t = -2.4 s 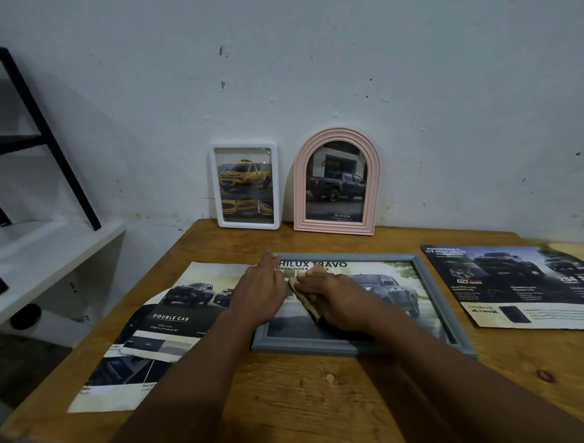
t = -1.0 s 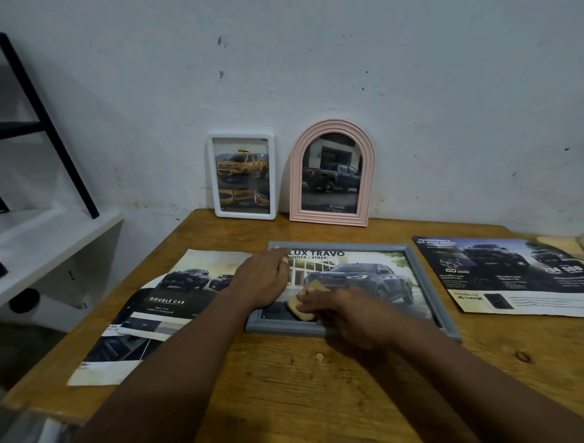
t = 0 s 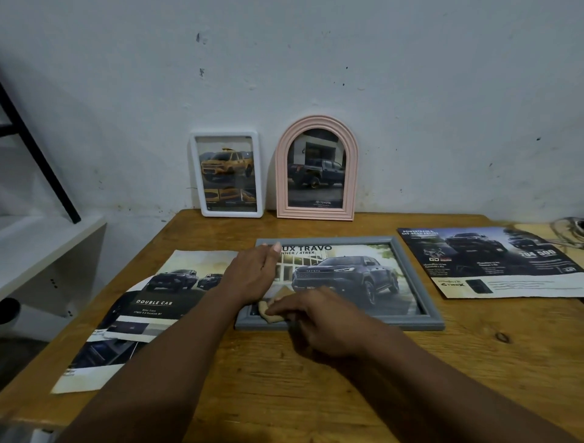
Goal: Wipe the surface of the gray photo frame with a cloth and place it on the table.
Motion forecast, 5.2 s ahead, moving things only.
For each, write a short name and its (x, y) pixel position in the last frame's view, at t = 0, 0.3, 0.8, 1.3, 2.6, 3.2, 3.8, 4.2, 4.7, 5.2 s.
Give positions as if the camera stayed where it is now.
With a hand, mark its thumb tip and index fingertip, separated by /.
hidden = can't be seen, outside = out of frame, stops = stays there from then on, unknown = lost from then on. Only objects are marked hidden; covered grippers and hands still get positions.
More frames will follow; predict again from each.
gray photo frame: (334, 280) (328, 280) (333, 281) (332, 280) (322, 280) (328, 279) (329, 281) (333, 280) (334, 280) (340, 278)
tan cloth: (276, 305) (368, 302) (337, 279) (316, 305) (401, 281) (348, 314) (341, 337) (284, 313) (283, 276) (256, 258)
left hand: (278, 242)/(277, 261) (280, 247)/(279, 250) (279, 243)/(279, 266) (276, 242)/(277, 263) (372, 276)/(360, 249) (354, 234)/(350, 232) (344, 323)/(344, 286) (272, 298)/(262, 269) (277, 252)/(261, 230) (245, 263)/(222, 230)
right hand: (295, 314)/(267, 305) (391, 317)/(357, 305) (318, 300)/(322, 298) (330, 306)/(309, 301) (411, 293)/(399, 278) (342, 330)/(326, 295) (383, 289)/(383, 260) (376, 293)/(376, 260) (377, 295)/(369, 258) (260, 272)/(249, 253)

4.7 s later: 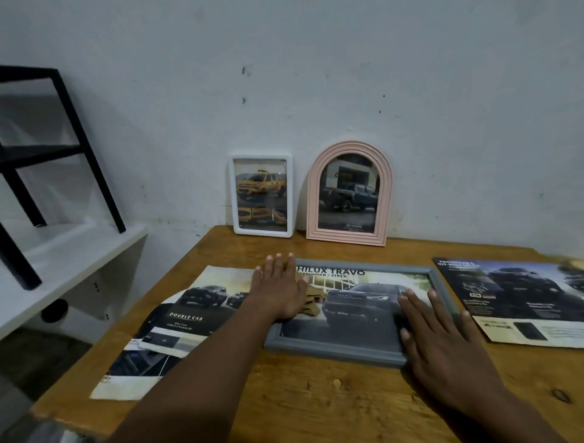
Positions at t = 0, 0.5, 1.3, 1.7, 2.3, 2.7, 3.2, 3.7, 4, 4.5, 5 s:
gray photo frame: (365, 311) (372, 309) (360, 311) (362, 307) (361, 303) (361, 306) (467, 192) (482, 200) (473, 206) (477, 203) (480, 205)
tan cloth: (310, 300) (285, 279) (405, 265) (444, 288) (533, 387) stops
left hand: (306, 275)/(291, 252) (274, 284)/(254, 250) (316, 290)/(312, 268) (316, 288)/(312, 270) (301, 288)/(290, 280) (298, 275)/(291, 280) (393, 187)/(392, 173) (444, 194)/(416, 162) (442, 205)/(410, 171) (445, 210)/(416, 171) (414, 260)/(388, 211)
right hand: (413, 332)/(403, 290) (288, 295)/(278, 274) (414, 272)/(405, 264) (469, 297)/(451, 290) (491, 332)/(504, 344) (459, 298)/(462, 304) outside (576, 202)/(582, 201) (556, 211)/(556, 217) (547, 225)/(559, 221) (465, 296)/(476, 295)

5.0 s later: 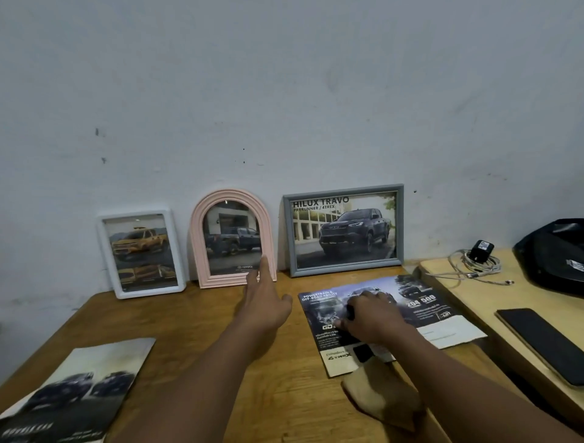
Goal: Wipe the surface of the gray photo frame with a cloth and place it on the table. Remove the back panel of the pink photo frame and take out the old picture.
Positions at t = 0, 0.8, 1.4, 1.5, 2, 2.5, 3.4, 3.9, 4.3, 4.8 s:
pink arched photo frame: (233, 239) (233, 239) (233, 239) (233, 239) (233, 239) (230, 244) (242, 329) (197, 406) (251, 433) (253, 441)
brown arched back panel: hidden hidden hidden hidden hidden hidden hidden (208, 359) (246, 376) (251, 382)
left hand: (289, 294)/(262, 252) (204, 324)/(181, 281) (67, 396)/(51, 361) (78, 379)/(64, 350) (193, 272)/(174, 249) (207, 261)/(194, 240) (190, 245)/(197, 263) (173, 295)/(172, 312) (204, 344)/(196, 349) (214, 328)/(206, 310)
right hand: (336, 317)/(349, 312) (244, 305)/(256, 282) (121, 364)/(139, 342) (131, 351)/(148, 331) (249, 232)/(271, 222) (266, 235)/(267, 230) (221, 243)/(230, 253) (239, 311)/(244, 309) (260, 327)/(265, 315) (228, 324)/(231, 303)

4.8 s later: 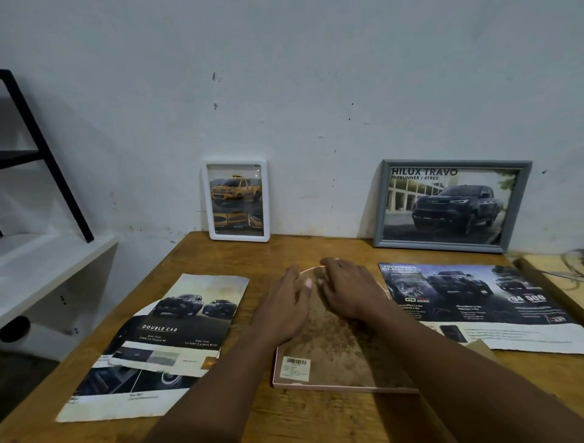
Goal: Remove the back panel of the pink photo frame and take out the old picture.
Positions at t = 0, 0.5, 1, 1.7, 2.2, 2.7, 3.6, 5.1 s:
pink arched photo frame: (339, 387) (339, 389) (324, 390) (317, 384) (321, 385) (301, 377) (316, 382) (304, 345)
brown arched back panel: (339, 336) (339, 338) (323, 340) (322, 336) (326, 335) (308, 330) (319, 324) (408, 296)
left hand: (311, 280)/(299, 262) (306, 277)/(296, 266) (296, 276)/(291, 276) (295, 272)/(279, 253) (288, 269)/(277, 254) (274, 269)/(259, 256) (284, 285)/(268, 268) (388, 288)/(373, 255)
right hand: (319, 279)/(321, 261) (314, 270)/(322, 258) (299, 260)/(314, 261) (298, 252)/(315, 268) (298, 248)/(315, 265) (286, 246)/(299, 266) (345, 270)/(352, 270) (436, 284)/(431, 276)

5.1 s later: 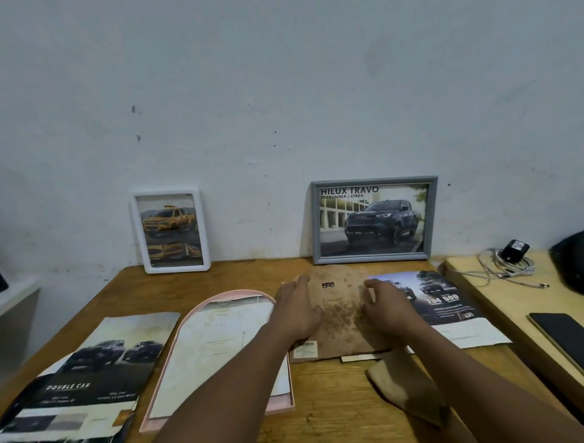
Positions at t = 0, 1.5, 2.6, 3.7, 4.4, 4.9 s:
arched truck picture with white back: (217, 352) (225, 355) (212, 347) (459, 314) (457, 326) (323, 340)
left hand: (322, 306)/(308, 274) (203, 315)/(194, 298) (198, 302)/(179, 278) (420, 313)/(405, 293) (371, 300)/(362, 273) (147, 335)/(135, 308)
right hand: (365, 297)/(363, 289) (233, 311)/(240, 286) (230, 290)/(236, 258) (456, 288)/(448, 277) (391, 291)/(387, 273) (177, 330)/(177, 306)

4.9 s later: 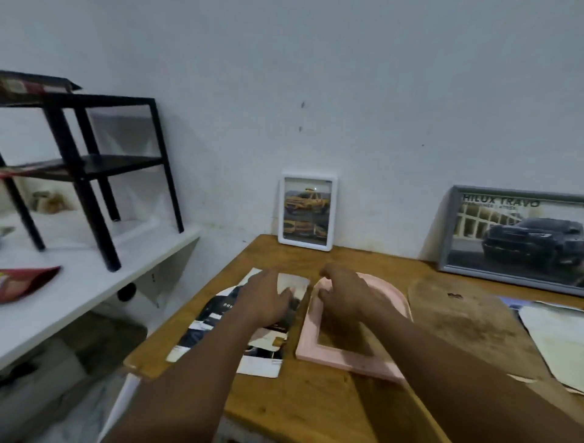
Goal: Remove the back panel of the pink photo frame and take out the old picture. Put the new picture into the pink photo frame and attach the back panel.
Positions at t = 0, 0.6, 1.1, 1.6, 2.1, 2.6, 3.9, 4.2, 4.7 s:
arched car dashboard picture: (255, 356) (255, 356) (256, 334) (255, 328) (266, 331) (260, 332) (343, 307) (343, 318) (342, 325)
Double Cab brochure page: (278, 309) (254, 294) (245, 291) (246, 286) (253, 291) (252, 291) (243, 298) stops
left hand: (294, 287)/(284, 265) (246, 295)/(232, 284) (239, 295)/(219, 288) (239, 292)/(221, 284) (243, 291)/(225, 282) (243, 292)/(224, 282) (321, 308)/(313, 285) (310, 306)/(306, 305) (316, 304)/(312, 293)
right hand: (316, 290)/(316, 272) (281, 297)/(287, 283) (269, 312)/(273, 295) (269, 304)/(270, 288) (286, 295)/(292, 287) (282, 311)/(281, 295) (388, 321)/(380, 299) (374, 323)/(380, 323) (367, 319)/(374, 306)

